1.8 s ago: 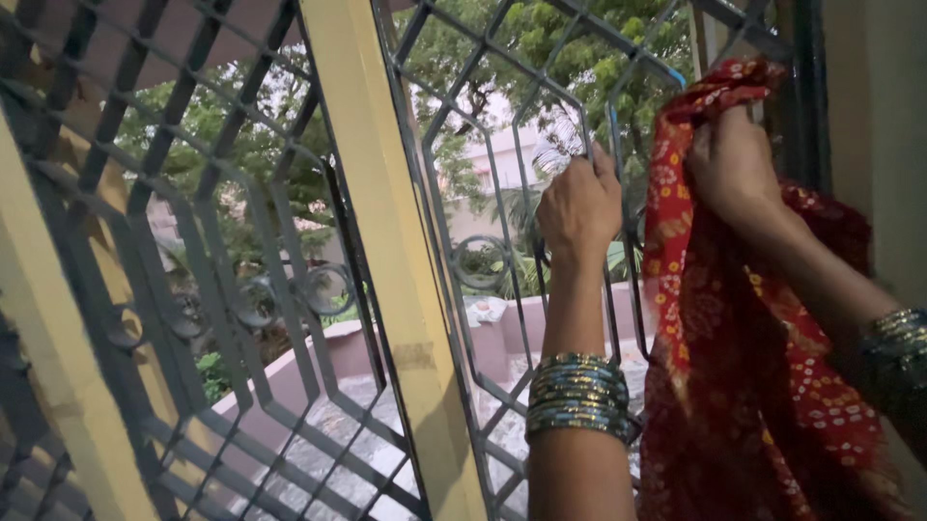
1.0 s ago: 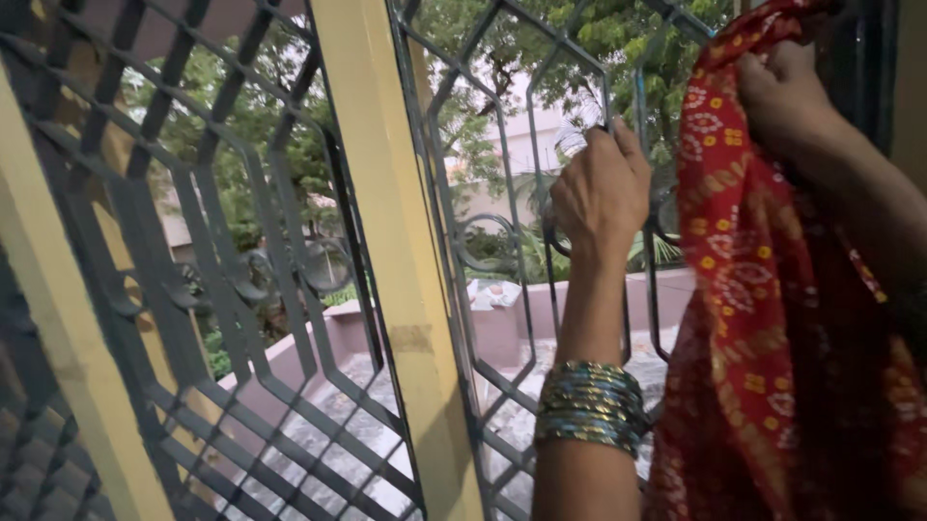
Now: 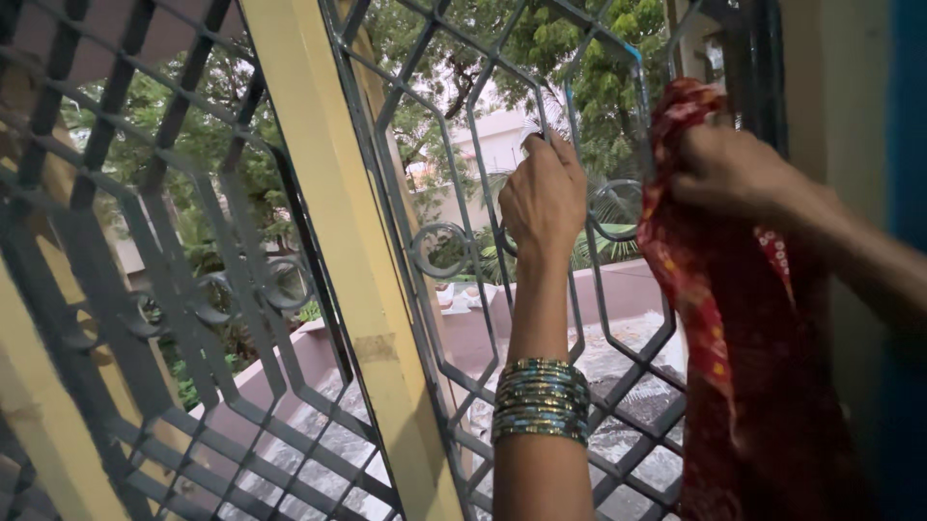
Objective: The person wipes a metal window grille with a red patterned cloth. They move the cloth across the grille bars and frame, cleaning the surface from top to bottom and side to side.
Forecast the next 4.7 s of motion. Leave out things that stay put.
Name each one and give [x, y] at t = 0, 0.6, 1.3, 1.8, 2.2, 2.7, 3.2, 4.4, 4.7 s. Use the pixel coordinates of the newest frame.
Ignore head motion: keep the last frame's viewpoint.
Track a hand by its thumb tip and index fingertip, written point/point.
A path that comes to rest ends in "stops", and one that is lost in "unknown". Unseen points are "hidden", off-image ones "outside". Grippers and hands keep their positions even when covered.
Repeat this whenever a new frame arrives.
red patterned cloth: [746, 318] [729, 338] [705, 273] [645, 312] [676, 292] [671, 283] [667, 332] [639, 322] [666, 281]
left hand: [555, 134]/[549, 160] [553, 129]/[545, 154] [559, 152]/[549, 161] [580, 148]/[543, 163] [555, 145]/[542, 161] [558, 140]/[546, 161] [568, 168]/[541, 158] [553, 140]/[541, 158] [556, 140]/[548, 167]
right hand: [675, 185]/[690, 165] [668, 174]/[674, 147] [659, 70]/[657, 12] [617, 173]/[657, 93] [603, 118]/[637, 20] [586, 93]/[616, 28] [608, 174]/[625, 109] [643, 213]/[656, 132] [641, 129]/[637, 56]

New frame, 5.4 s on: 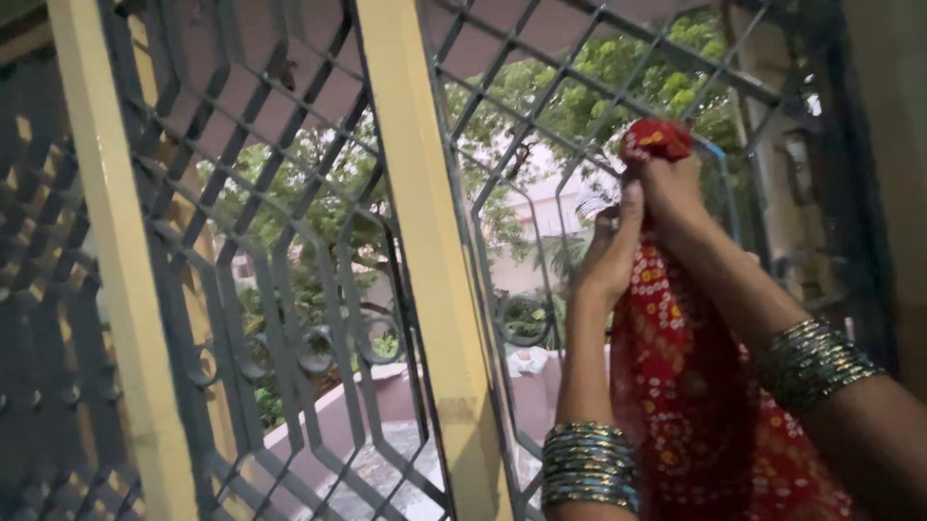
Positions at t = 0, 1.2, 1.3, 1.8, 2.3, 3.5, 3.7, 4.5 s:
red patterned cloth: [688, 355] [697, 355] [695, 357] [733, 429] [688, 361] [817, 455] [862, 455] [851, 497]
left hand: [633, 189]/[621, 205] [649, 200]/[626, 206] [654, 197]/[641, 221] [660, 211]/[633, 238] [655, 203]/[631, 219] [706, 259]/[608, 241] [687, 253]/[619, 246] [677, 251]/[618, 244]
right hand: [647, 155]/[640, 157] [636, 178]/[631, 182] [638, 181]/[627, 171] [655, 274]/[662, 244] [641, 167]/[639, 187] [788, 309]/[765, 258] [818, 277]/[809, 209] [778, 291]/[782, 266]

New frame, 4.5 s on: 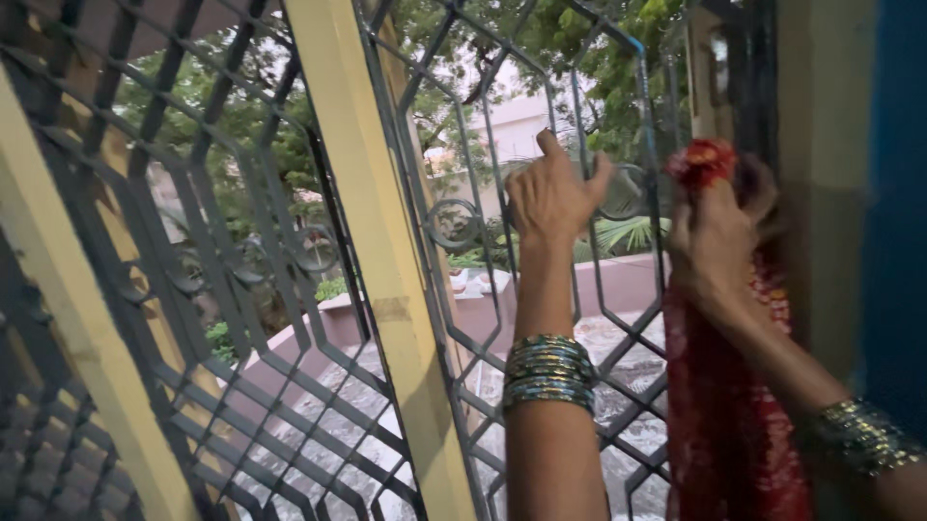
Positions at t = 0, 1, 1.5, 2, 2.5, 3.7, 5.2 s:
red patterned cloth: [720, 362] [758, 372] [750, 350] [705, 340] [766, 359] [736, 344] [780, 276]
left hand: [603, 155]/[550, 151] [601, 154]/[562, 154] [604, 156]/[548, 141] [596, 160]/[567, 162] [599, 163]/[558, 154] [599, 161]/[562, 162] [725, 74]/[694, 2]
right hand: [686, 190]/[693, 166] [700, 223]/[712, 200] [700, 197]/[692, 176] [687, 209]/[694, 192] [729, 245]/[720, 202] [687, 203]/[700, 155] [735, 73]/[764, 8]

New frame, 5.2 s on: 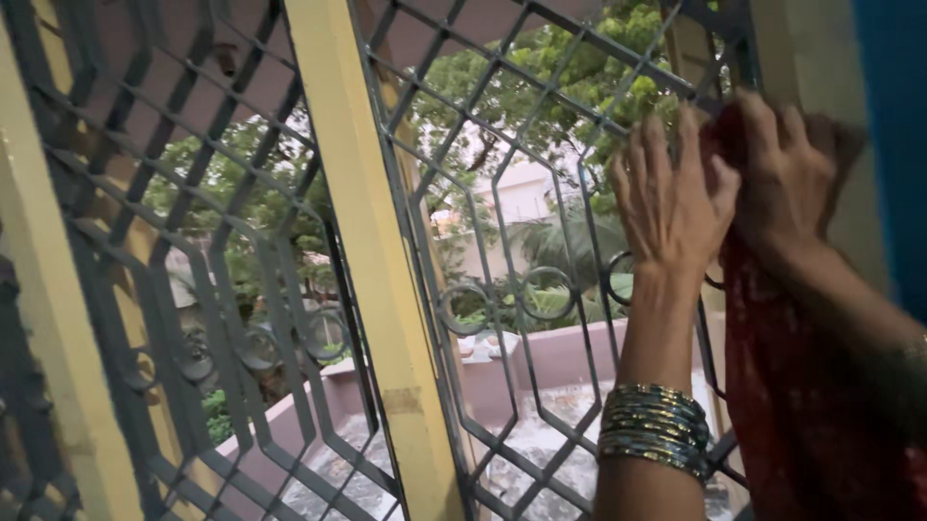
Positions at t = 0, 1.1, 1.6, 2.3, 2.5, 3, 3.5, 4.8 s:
red patterned cloth: [797, 355] [777, 417] [799, 386] [859, 385] [851, 400] [831, 284] [832, 351] outside
left hand: [716, 163]/[681, 103] [699, 245]/[692, 176] [711, 244]/[697, 184] [704, 253]/[697, 192] [702, 257]/[700, 188] [820, 154]/[808, 73] [864, 241]/[830, 196] [768, 354]/[763, 326]
right hand: [726, 161]/[746, 107] [760, 319]/[753, 268] [719, 203]/[728, 182] [792, 174]/[785, 141] [762, 247]/[766, 190] [747, 56]/outside [766, 189]/[764, 140] [802, 392]/[801, 340]

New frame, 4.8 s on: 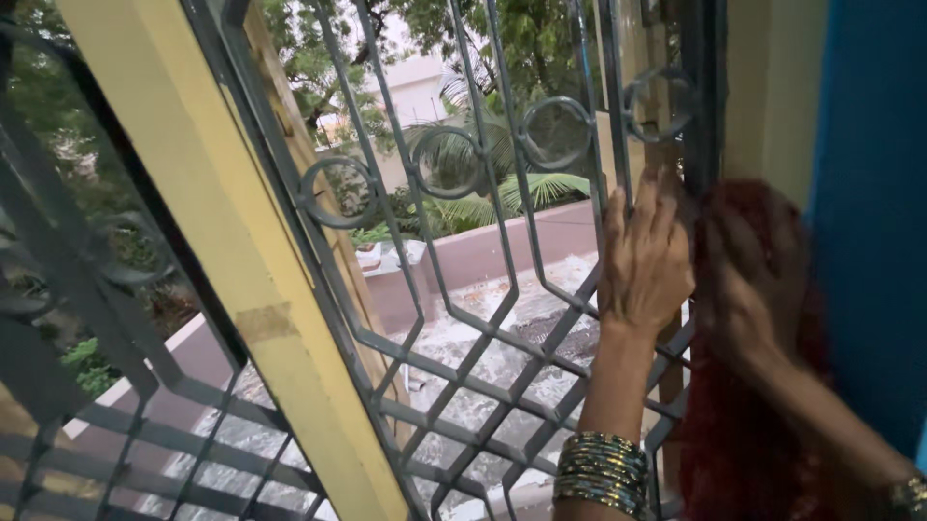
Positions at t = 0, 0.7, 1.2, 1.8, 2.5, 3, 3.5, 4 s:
red patterned cloth: [746, 398] [753, 436] [759, 470] [749, 465] [731, 476] [745, 486] outside outside
left hand: [676, 232]/[672, 203] [674, 290]/[673, 240] [691, 301]/[679, 261] [698, 321]/[677, 261] [671, 310]/[674, 264] [751, 376]/[744, 324] [743, 499]/[716, 453] [734, 472]/[726, 434]
right hand: [704, 266]/[709, 213] [711, 280]/[714, 229] [715, 322]/[710, 266] [716, 347]/[712, 296] [712, 371]/[710, 328] [732, 306]/[751, 293] [725, 434]/[714, 411] [727, 390]/[712, 357]

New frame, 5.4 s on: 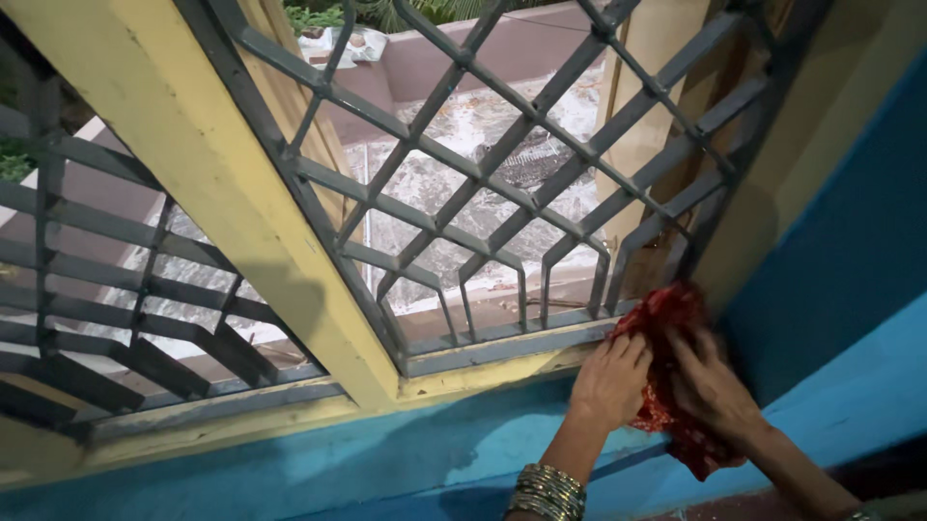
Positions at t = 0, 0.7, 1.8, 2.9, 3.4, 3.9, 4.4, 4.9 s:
red patterned cloth: [669, 376] [598, 392] [518, 401] [483, 425] [464, 438] [492, 417] [522, 403] [496, 408]
left hand: [638, 386]/[644, 351] [550, 402]/[553, 373] [476, 405]/[474, 357] [472, 400]/[445, 352] [462, 390]/[434, 347] [584, 372]/[556, 321] [613, 377]/[615, 319] [493, 396]/[471, 341]
right hand: [673, 376]/[668, 326] [569, 376]/[559, 343] [485, 376]/[473, 344] [473, 393]/[451, 355] [450, 384]/[443, 363] [569, 366]/[550, 338] [609, 377]/[591, 343] [485, 401]/[471, 361]

